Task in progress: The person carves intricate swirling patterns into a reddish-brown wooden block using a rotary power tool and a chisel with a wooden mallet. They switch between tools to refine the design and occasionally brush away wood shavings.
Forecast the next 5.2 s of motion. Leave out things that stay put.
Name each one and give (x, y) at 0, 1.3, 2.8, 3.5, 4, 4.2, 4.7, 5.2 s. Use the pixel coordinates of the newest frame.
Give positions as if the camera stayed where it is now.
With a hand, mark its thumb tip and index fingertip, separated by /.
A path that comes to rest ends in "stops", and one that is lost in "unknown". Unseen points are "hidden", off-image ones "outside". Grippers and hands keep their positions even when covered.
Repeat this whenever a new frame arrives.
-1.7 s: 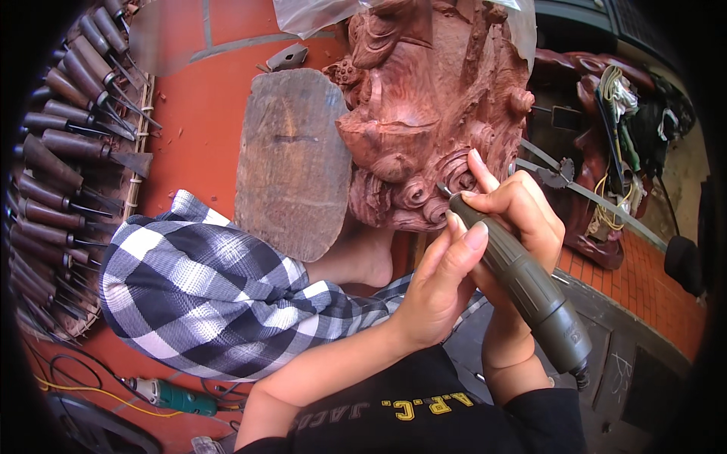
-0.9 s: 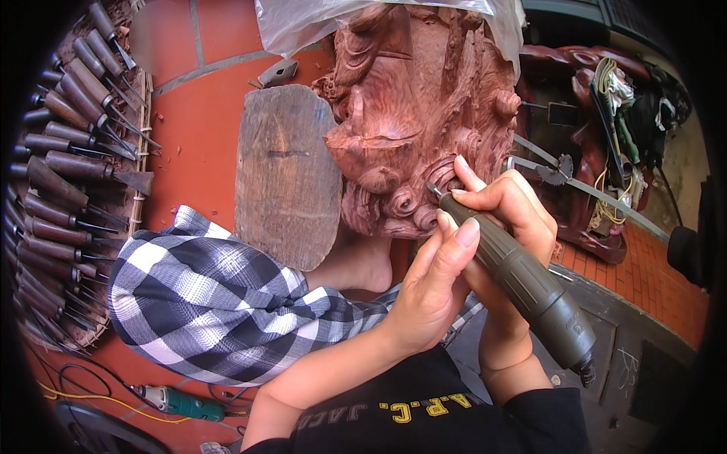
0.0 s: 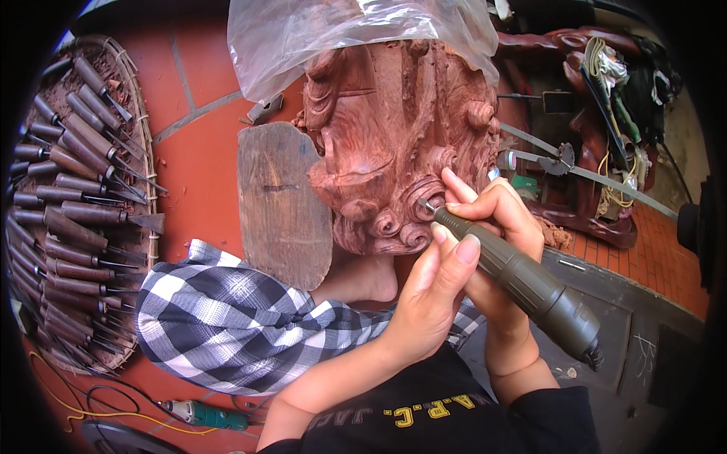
olive-green rotary carving tool: (520, 278) (541, 275) (540, 221) (529, 239) (540, 260) (527, 257) (504, 280) (482, 294)
left hand: (462, 235)/(489, 223) (500, 247)/(498, 229) (494, 202)/(511, 216) (478, 219)/(489, 211) (506, 240)/(510, 248) (494, 232)/(495, 230) (482, 248)/(469, 239) (444, 249)/(454, 228)
right hand: (439, 221)/(458, 218) (475, 232)/(499, 229) (466, 209)/(484, 199) (451, 215)/(475, 207) (481, 236)/(502, 222) (474, 229)/(494, 219) (470, 234)/(479, 230) (431, 248)/(454, 241)

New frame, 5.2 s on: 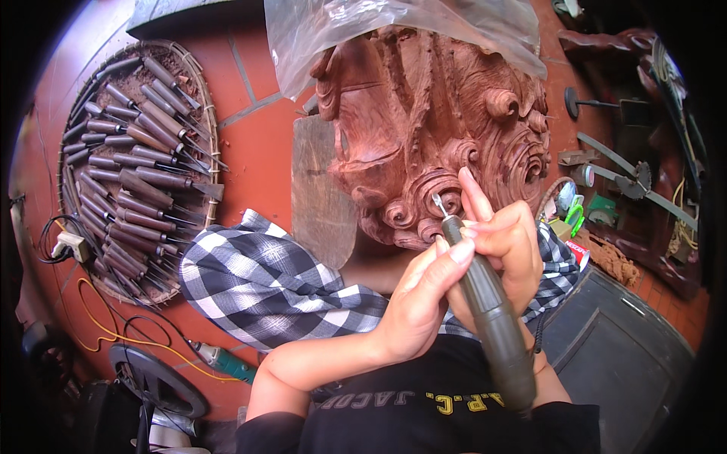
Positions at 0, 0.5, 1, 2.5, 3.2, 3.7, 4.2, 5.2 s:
olive-green rotary carving tool: (491, 309) (479, 357) (306, 327) (292, 238) (278, 255) (286, 239) (313, 275) (343, 283)
left hand: (458, 248)/(483, 231) (403, 274)/(423, 257) (355, 242)/(332, 204) (378, 172)/(387, 142) (376, 194)/(377, 163) (396, 180)/(402, 148) (388, 208)/(399, 176) (393, 216)/(404, 177)
right hand: (440, 244)/(466, 241) (438, 286)/(459, 287) (263, 377)/(293, 362) (263, 238)/(287, 213) (247, 263)/(262, 241) (253, 241)/(271, 219) (280, 291)/(285, 283) (295, 315)/(318, 302)

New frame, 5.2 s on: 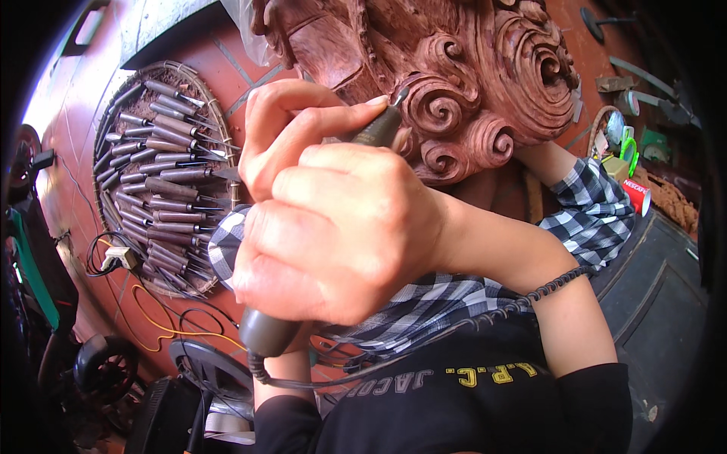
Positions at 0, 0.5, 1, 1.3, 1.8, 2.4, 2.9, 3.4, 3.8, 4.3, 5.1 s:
olive-green rotary carving tool: (315, 233) (316, 238) (312, 239) (299, 242) (271, 204) (274, 206) (286, 210) (302, 218) (320, 244) (321, 240) (347, 268)
left hand: (375, 151)/(370, 102) (371, 145)/(365, 111) (367, 142)/(363, 104) (383, 148)/(365, 111) (371, 131)/(356, 99) (374, 135)/(348, 99) (379, 148)/(357, 117) (388, 145)/(368, 107) (389, 166)/(378, 131) (389, 151)/(368, 117) (404, 175)/(389, 148)
right hand: (264, 273)/(284, 255) (278, 268)/(271, 261) (275, 271)/(280, 258) (252, 271)/(260, 254) (222, 218)/(235, 195) (227, 233)/(236, 207) (251, 227)/(263, 218) (248, 256)/(263, 231) (287, 270)/(293, 264) (288, 273)/(288, 265) (318, 303)/(315, 292)

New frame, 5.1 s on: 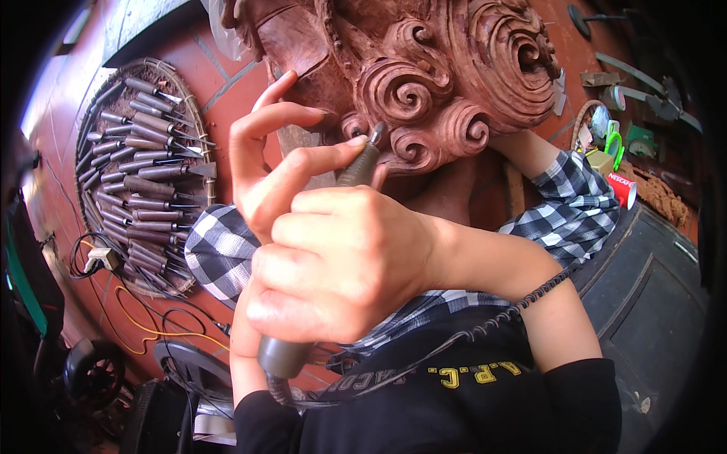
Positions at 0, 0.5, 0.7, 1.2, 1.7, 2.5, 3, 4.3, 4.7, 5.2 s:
olive-green rotary carving tool: (316, 261) (324, 253) (323, 257) (306, 249) (314, 248) (324, 262) (314, 261) (277, 251) (292, 330) (423, 332)
left hand: (376, 166)/(358, 137) (374, 156)/(355, 131) (377, 163)/(357, 140) (373, 156)/(346, 129) (374, 155)/(348, 130) (375, 175)/(355, 141) (372, 177)/(349, 138) (361, 173)/(343, 144) (338, 239)/(333, 195) (411, 249)/(399, 240)
right hand: (288, 297)/(284, 286) (288, 293)/(306, 283) (287, 295)/(303, 286) (270, 293)/(276, 281) (273, 293)/(283, 283) (294, 302)/(296, 290) (271, 304)/(278, 290) (231, 280)/(240, 263) (257, 359)/(261, 346) (388, 370)/(407, 359)

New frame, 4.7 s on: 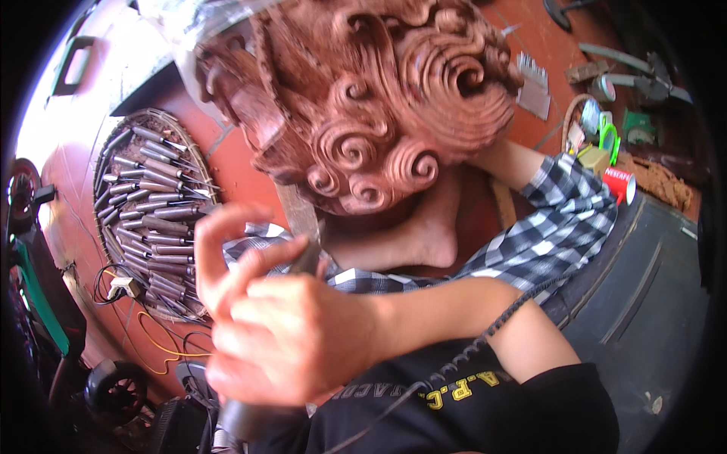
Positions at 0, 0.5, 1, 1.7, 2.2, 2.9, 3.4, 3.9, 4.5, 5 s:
olive-green rotary carving tool: (270, 346) (391, 349) (544, 288) (575, 306) (600, 378) (586, 207) (472, 259) (421, 268) (418, 256) (418, 260)
left hand: (312, 273)/(297, 240) (382, 276)/(365, 270) (413, 258)/(406, 220) outside (455, 366)/(492, 347) (483, 262)/(472, 236) (382, 222)/(412, 207) (365, 209)/(400, 191) (359, 198)/(389, 197) (358, 198)/(399, 177)
right hand: (245, 367)/(244, 357) (360, 382)/(373, 373) (510, 301)/(509, 230) (526, 277)/(558, 247) (520, 280)/(581, 237) (502, 182)/(535, 142) (385, 202)/(409, 185) (359, 214)/(370, 199) (362, 201)/(362, 186) (359, 192)/(361, 178)

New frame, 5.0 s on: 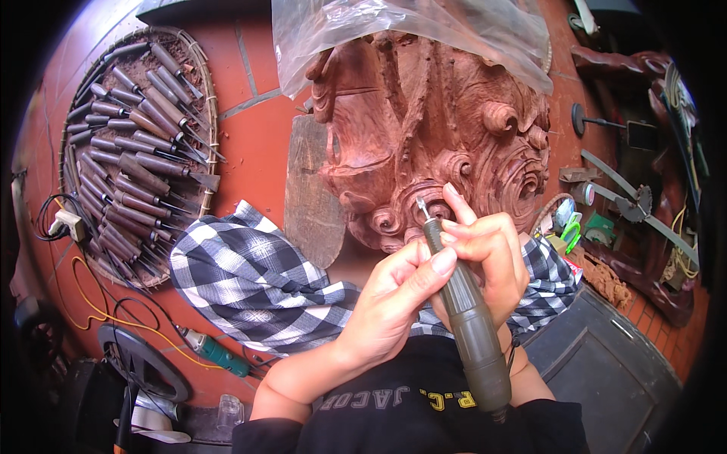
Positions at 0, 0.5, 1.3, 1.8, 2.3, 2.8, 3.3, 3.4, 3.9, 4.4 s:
olive-green rotary carving tool: (470, 316) (472, 313) (489, 321) (459, 347) (442, 353) (466, 341) (471, 342) (474, 349) (525, 358) (479, 367)
left hand: (440, 255)/(459, 242) (441, 245)/(468, 243) (465, 273)/(482, 270) (424, 285)/(396, 257) (447, 275)/(432, 257) (449, 269)/(446, 263) (448, 253)/(437, 253) (434, 252)/(428, 246) (431, 264)/(421, 254) (470, 274)/(461, 270)
right hand: (434, 246)/(447, 239) (427, 248)/(451, 232) (454, 261)/(471, 248) (413, 379)/(430, 392) (418, 391)/(434, 370) (453, 390)/(463, 368) (444, 386)/(465, 367) (456, 386)/(472, 368) (486, 397)/(520, 378) (444, 413)/(469, 394)

